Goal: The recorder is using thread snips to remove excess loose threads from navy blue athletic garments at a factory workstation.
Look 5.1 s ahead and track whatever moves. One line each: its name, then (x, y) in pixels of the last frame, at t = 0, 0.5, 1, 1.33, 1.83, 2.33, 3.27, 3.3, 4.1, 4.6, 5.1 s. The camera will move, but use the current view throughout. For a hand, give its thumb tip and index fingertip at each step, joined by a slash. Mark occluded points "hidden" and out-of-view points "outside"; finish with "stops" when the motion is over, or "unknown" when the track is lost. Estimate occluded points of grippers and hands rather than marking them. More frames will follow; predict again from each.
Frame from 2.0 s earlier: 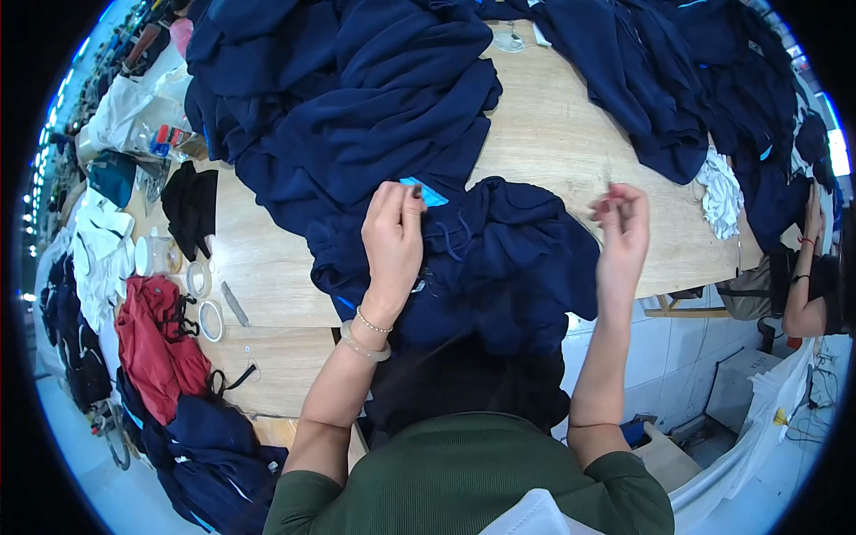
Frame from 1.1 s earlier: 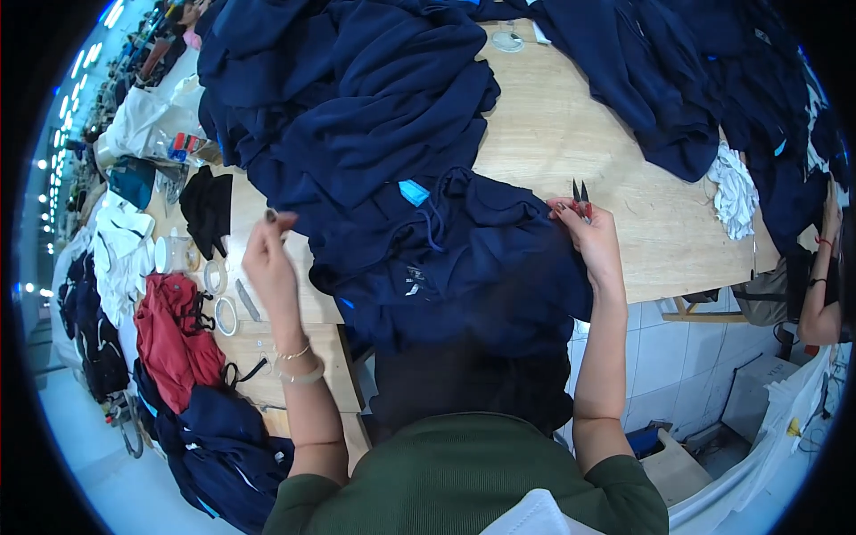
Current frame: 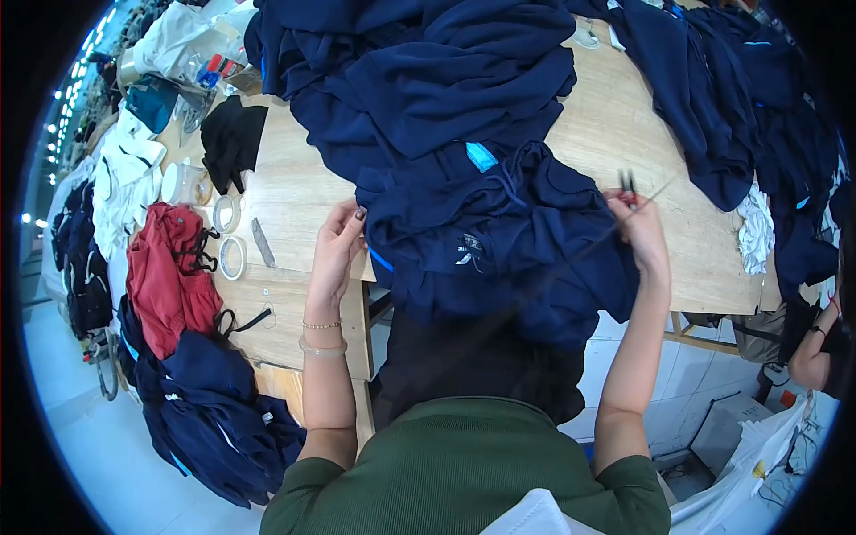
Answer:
navy athletic pants with blue stripes: (495, 254) (500, 244) (497, 234) (495, 244) (493, 255) (500, 252) (511, 242) (509, 244) (501, 232) (507, 222) (514, 234)
red-handled thread snips: (629, 193) (603, 190) (642, 185) (659, 192) (665, 201) (627, 205) (658, 201) (663, 197) (616, 245) (552, 241) (604, 221)
left hand: (361, 209)/(372, 204) (403, 248)/(391, 239) (335, 187)/(348, 175) (317, 193)/(328, 191) (318, 202)/(335, 194) (353, 203)/(364, 188) (371, 205)/(368, 164) (380, 200)/(372, 159) (378, 222)/(362, 189) (501, 240)/(516, 231) (524, 203)/(524, 189)
right hand: (608, 200)/(602, 200) (582, 202)/(590, 208) (638, 172)/(635, 171) (642, 183)/(636, 179) (648, 197)/(641, 193) (601, 207)/(598, 199) (635, 208)/(628, 190) (634, 210)/(628, 190) (623, 245)/(630, 218) (559, 226)/(560, 209) (589, 234)/(605, 213)

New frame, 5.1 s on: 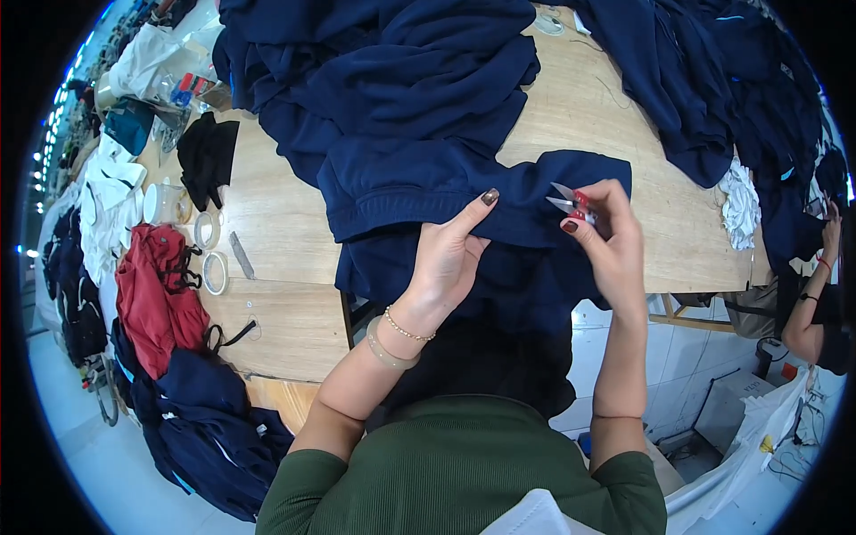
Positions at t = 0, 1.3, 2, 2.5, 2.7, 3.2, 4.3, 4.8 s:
navy athletic pants with blue stripes: (481, 227) (477, 232) (475, 238) (473, 237) (473, 236) (479, 230) (456, 182) (453, 217)
red-handled thread snips: (575, 206) (560, 193) (535, 220) (534, 224) (532, 223) (547, 211) (768, 35) (692, 155)
left hand: (490, 195)/(491, 181) (479, 201)/(473, 185) (480, 193)/(463, 178) (479, 192)/(463, 179) (480, 191)/(463, 178) (478, 183)/(469, 175) (318, 247)/(312, 237) (242, 239)/(250, 212)
right hand: (560, 221)/(576, 198) (553, 209)/(566, 182) (523, 232)/(546, 209) (524, 237)/(544, 216) (523, 238)/(544, 217) (548, 226)/(556, 209) unknown

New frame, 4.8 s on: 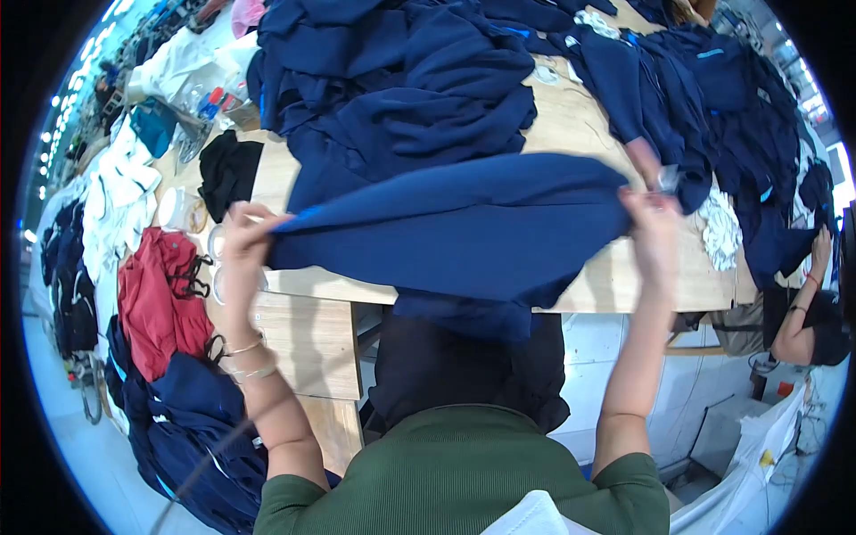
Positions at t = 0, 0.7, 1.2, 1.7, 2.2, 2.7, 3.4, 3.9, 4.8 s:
navy athletic pants with blue stripes: (461, 238) (471, 247) (468, 249) (464, 250) (464, 249) (484, 241) (459, 251) stops
red-handled thread snips: (666, 181) (617, 243) (627, 240) (578, 243) (573, 239) (619, 217) (550, 210) (534, 204) (505, 221)
left hand: (264, 249)/(275, 224) (561, 229)/(569, 201) (543, 208)/(550, 207) (543, 201)/(545, 201) (545, 203)/(549, 203) (453, 161)/(466, 156) (480, 250)/(477, 213) (469, 220)/(471, 217) (468, 214)/(469, 215)
right hand: (629, 195)/(636, 167) (587, 235)/(599, 195) (608, 237)/(623, 229) (570, 247)/(585, 241) (565, 240)/(579, 240) (604, 228)/(609, 221) (554, 203)/(540, 202) (535, 211)/(532, 198) (511, 225)/(511, 211)

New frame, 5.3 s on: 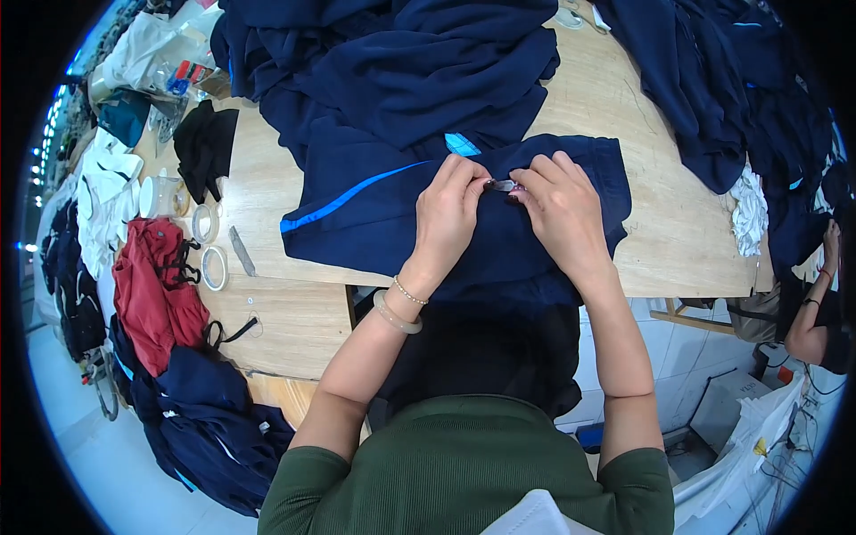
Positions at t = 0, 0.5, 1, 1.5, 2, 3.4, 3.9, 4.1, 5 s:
navy athletic pants with blue stripes: (475, 225) (472, 231) (476, 232) (463, 223) (457, 222) (447, 170) (498, 200) (491, 201) (530, 193)
red-handled thread snips: (510, 186) (561, 191) (562, 193) (542, 209) (487, 194) (776, 111) (689, 192) (669, 199) (714, 180)
left hand: (480, 177)/(480, 178) (485, 217)/(484, 198) (479, 217)/(471, 216) (276, 231)/(282, 221) (297, 225)/(296, 227) (145, 254)/(148, 234) (366, 219)/(402, 217) (353, 213)/(415, 216) (420, 194)/(412, 177)
right hand: (520, 191)/(521, 178) (554, 201)/(562, 181) (556, 202)/(562, 184) (534, 211)/(543, 201) (488, 195)/(492, 189) (754, 111)/(754, 100) (674, 196)/(673, 184) (644, 199)/(640, 192) (684, 153)/(689, 168)

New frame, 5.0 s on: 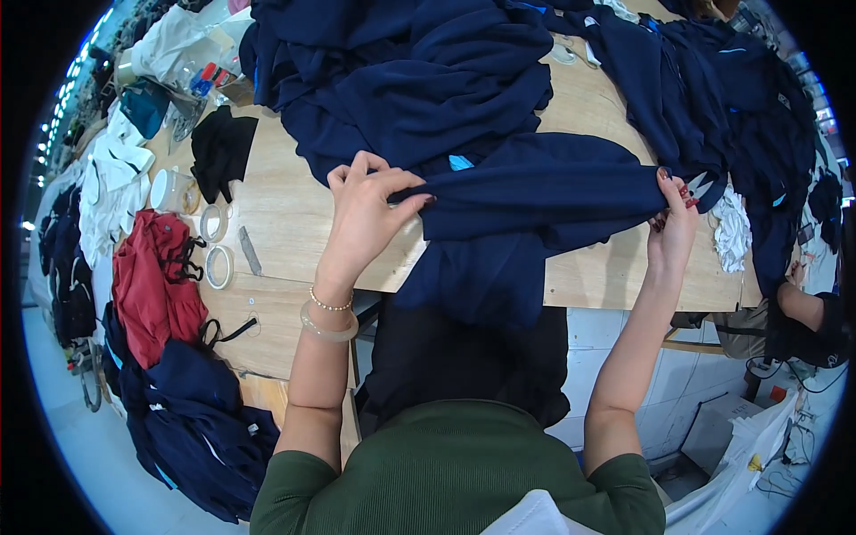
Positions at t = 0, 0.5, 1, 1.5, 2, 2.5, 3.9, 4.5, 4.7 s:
navy athletic pants with blue stripes: (522, 207) (527, 206) (527, 197) (523, 203) (522, 201) (523, 200) (531, 196) (532, 195) (538, 190)
red-handled thread snips: (690, 194) (635, 244) (492, 257) (505, 296) (555, 245) (548, 239) (532, 233) (551, 233) (533, 254)
left hand: (424, 206)/(418, 190) (451, 269)/(451, 227) (452, 256)/(460, 232) (441, 234)/(452, 231) (446, 234)/(460, 230) (450, 228)/(468, 226) (452, 220)/(478, 222) (451, 216)/(474, 222) (458, 214)/(479, 226)
right hand: (662, 171)/(666, 185) (617, 242)/(612, 224) (492, 244)/(492, 229) (501, 274)/(499, 259) (543, 250)/(534, 246) (539, 248)/(554, 233) (524, 243)/(541, 223) (531, 240)/(551, 216) (507, 237)/(508, 204)

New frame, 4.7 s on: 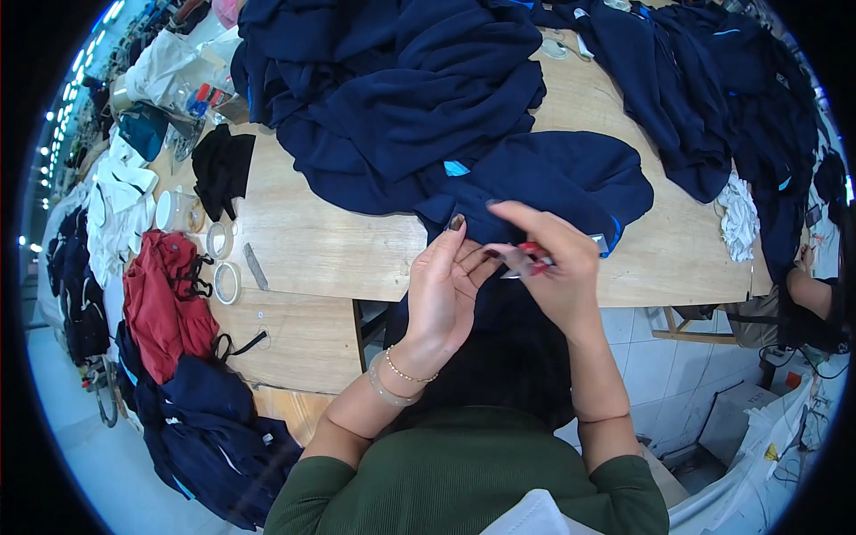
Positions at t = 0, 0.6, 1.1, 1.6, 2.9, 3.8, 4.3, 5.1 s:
navy athletic pants with blue stripes: (532, 194) (528, 197) (529, 195) (521, 209) (528, 208) (531, 204) stops
red-handled thread snips: (530, 259) (554, 242) (532, 225) (589, 262) (567, 222) (552, 234) (567, 227) (532, 223)
left hand: (453, 223)/(474, 234) (450, 216)/(469, 226) (450, 218)/(469, 228) (430, 246)/(433, 222) (454, 208)/(471, 212) (468, 215)/(478, 194) (463, 208)/(471, 187) (468, 210)/(472, 187)
right hand: (503, 244)/(501, 211) (534, 251)/(561, 241) (516, 235)/(546, 230) (564, 243)/(576, 249) (558, 230)/(575, 223) (504, 235)/(516, 197) (550, 232)/(564, 216) (522, 234)/(546, 221)

